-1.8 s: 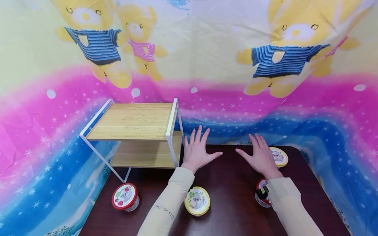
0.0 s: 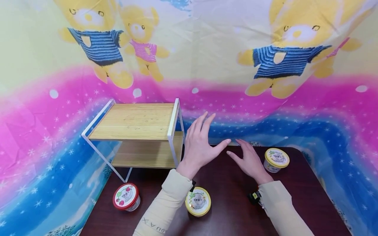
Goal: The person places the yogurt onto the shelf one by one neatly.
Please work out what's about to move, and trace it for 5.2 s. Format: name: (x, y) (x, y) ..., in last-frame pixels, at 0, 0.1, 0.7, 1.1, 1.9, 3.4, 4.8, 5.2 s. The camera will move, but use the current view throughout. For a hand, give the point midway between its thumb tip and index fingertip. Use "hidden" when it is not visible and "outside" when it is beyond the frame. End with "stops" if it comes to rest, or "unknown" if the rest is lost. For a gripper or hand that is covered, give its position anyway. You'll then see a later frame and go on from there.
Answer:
left hand: (224, 127) (223, 127) (216, 125) (209, 127) (177, 128) (117, 145) (114, 161) (120, 171)
right hand: (235, 146) (234, 146) (229, 144) (223, 146) (212, 140) (193, 139) (170, 144) (169, 145)

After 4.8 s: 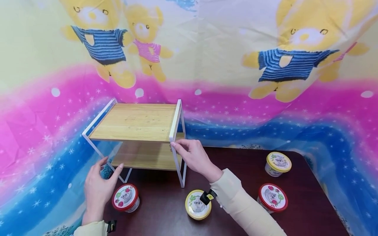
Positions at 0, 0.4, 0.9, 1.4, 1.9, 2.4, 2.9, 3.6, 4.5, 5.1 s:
left hand: (115, 161) (120, 171) (125, 178) (131, 186) (132, 192) (127, 196) (126, 196) (127, 198) (126, 199) (126, 196)

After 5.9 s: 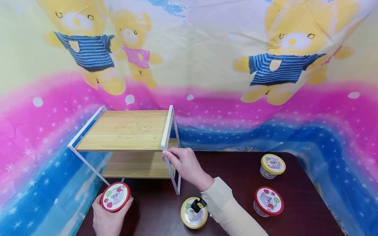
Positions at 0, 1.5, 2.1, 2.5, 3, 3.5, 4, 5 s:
red-lidded yogurt cup: (116, 199) (107, 191) (101, 188) (97, 187) (90, 182) (85, 177) (78, 176) (71, 165)
left hand: (116, 198) (106, 191) (99, 186) (94, 185) (87, 179) (82, 174) (77, 172) (69, 162)

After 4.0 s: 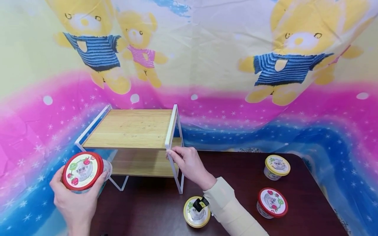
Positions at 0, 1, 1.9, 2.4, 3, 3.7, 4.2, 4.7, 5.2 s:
red-lidded yogurt cup: (85, 172) (78, 162) (76, 150) (79, 144) (83, 137) (90, 131) (92, 128) (95, 127) (96, 125)
left hand: (84, 169) (76, 159) (76, 146) (79, 139) (83, 132) (89, 126) (91, 122) (93, 121) unknown

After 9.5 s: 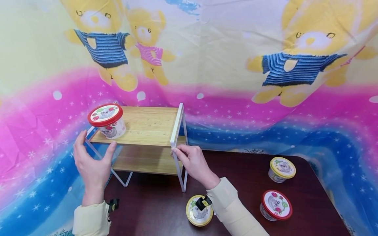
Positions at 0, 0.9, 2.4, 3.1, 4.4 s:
left hand: (101, 137) (118, 148) (142, 164) (154, 170) (178, 186)

